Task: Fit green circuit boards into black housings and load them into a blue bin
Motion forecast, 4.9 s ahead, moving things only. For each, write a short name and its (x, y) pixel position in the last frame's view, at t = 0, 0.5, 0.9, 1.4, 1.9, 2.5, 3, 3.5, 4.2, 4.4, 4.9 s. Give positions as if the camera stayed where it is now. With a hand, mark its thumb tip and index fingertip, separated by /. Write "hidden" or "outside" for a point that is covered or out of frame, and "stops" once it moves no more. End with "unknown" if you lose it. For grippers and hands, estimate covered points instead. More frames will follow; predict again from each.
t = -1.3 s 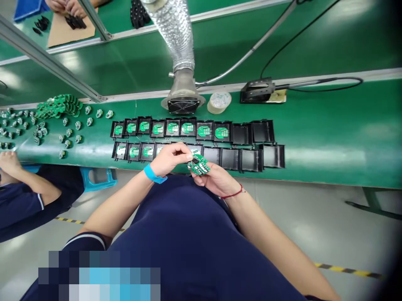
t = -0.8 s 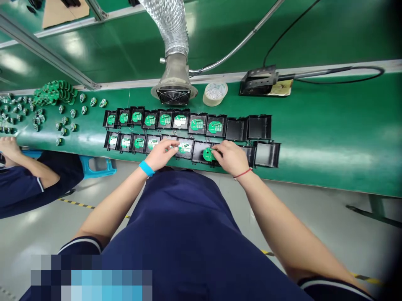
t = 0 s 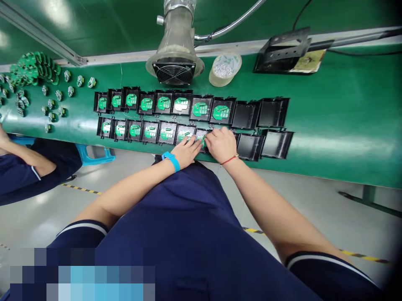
round green circuit board: hidden hidden hidden (75, 121) (75, 121) (75, 121) (75, 121) (84, 113) (183, 149) (226, 143) (223, 145)
left hand: (194, 160)/(203, 146) (197, 161)/(202, 145) (197, 159)/(203, 145) (196, 156)/(202, 145) (197, 152)/(202, 145) (162, 137)/(166, 129) (76, 128)/(79, 130) (79, 113)/(79, 115) (172, 144)/(175, 150) (200, 137)/(205, 131) (208, 155)/(209, 152)
right hand: (205, 139)/(205, 139) (211, 153)/(206, 146) (211, 153)/(206, 146) (211, 153)/(206, 144) (211, 152)/(206, 145) (212, 151)/(208, 145) (194, 150)/(190, 146) (163, 149)/(161, 146) (186, 144)/(184, 145) (233, 141)/(229, 141) (228, 144)/(226, 142)

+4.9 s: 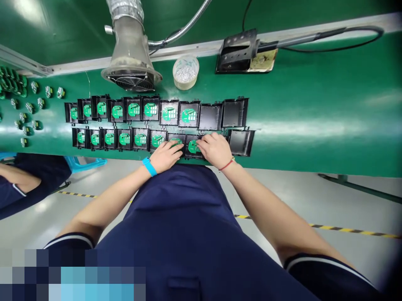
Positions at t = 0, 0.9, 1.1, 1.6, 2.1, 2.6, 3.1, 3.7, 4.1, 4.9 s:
round green circuit board: hidden hidden hidden (51, 133) (51, 133) (51, 133) (51, 133) (53, 128) (74, 133) (210, 119)
left hand: (179, 158)/(182, 154) (186, 163)/(192, 151) (186, 163)/(192, 151) (185, 160)/(191, 151) (187, 155)/(190, 152) (140, 141)/(142, 132) (58, 143)/(60, 144) (54, 128)/(54, 131) (64, 133)/(70, 136) (180, 136)/(185, 127)
right hand: (197, 146)/(197, 143) (205, 159)/(198, 151) (204, 159)/(198, 150) (203, 158)/(198, 151) (202, 156)/(197, 151) (201, 152)/(197, 148) (162, 151)/(161, 148) (141, 155)/(143, 152) (92, 131)/(101, 130) (217, 114)/(216, 114)

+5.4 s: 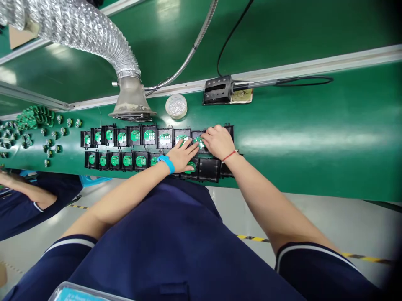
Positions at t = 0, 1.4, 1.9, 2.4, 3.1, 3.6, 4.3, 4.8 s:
round green circuit board: hidden (69, 156) (69, 156) (69, 156) (88, 164) (118, 176) (226, 142) (217, 139)
left hand: (194, 168)/(199, 148) (196, 164)/(199, 146) (138, 147)/(140, 145) unknown
right hand: (203, 140)/(201, 138) (208, 150)/(204, 146) (204, 166)/(199, 162) (150, 169)/(150, 167) (144, 172)/(145, 171) (104, 177)/(114, 178) (233, 141)/(231, 139) (224, 135)/(222, 134)

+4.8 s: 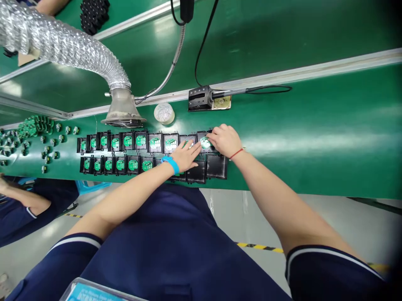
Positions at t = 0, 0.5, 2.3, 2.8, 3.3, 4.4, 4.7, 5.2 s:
round green circuit board: hidden hidden (64, 166) (64, 166) hidden (168, 177) (196, 172) (196, 172)

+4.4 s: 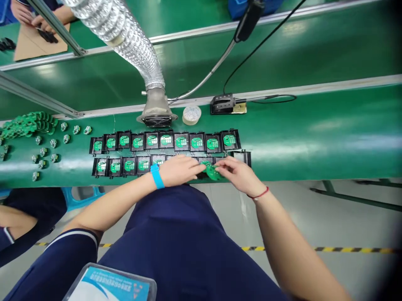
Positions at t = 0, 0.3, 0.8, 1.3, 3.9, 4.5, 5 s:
round green circuit board: (211, 171) (222, 170) (222, 170) (222, 169) hidden (199, 164) hidden
round green circuit board: hidden hidden hidden hidden (73, 162) (164, 170) (248, 163)
left hand: (197, 178)/(201, 172) (200, 177)/(199, 174) (215, 188)/(221, 172) (215, 188)/(220, 173) (73, 162)/(71, 165) (152, 173)/(154, 178) (217, 168)/(218, 164)
right hand: (216, 168)/(215, 170) (227, 166)/(225, 165) (225, 165)/(221, 164) (232, 178)/(223, 171) unknown

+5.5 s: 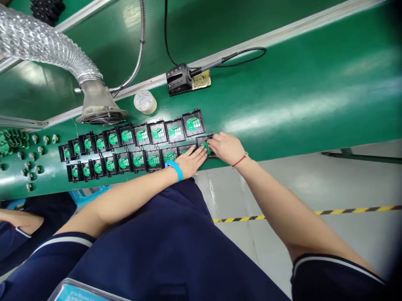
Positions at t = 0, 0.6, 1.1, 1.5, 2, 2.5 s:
left hand: (199, 172)/(207, 155) (204, 176)/(207, 152) (204, 178)/(206, 153) (202, 174)/(206, 152) (204, 165)/(210, 155) (394, 224)/(395, 220)
right hand: (209, 145)/(209, 144) (217, 155)/(210, 148) (219, 160)/(210, 151) (212, 156)/(208, 150) (280, 204)/(270, 189) outside

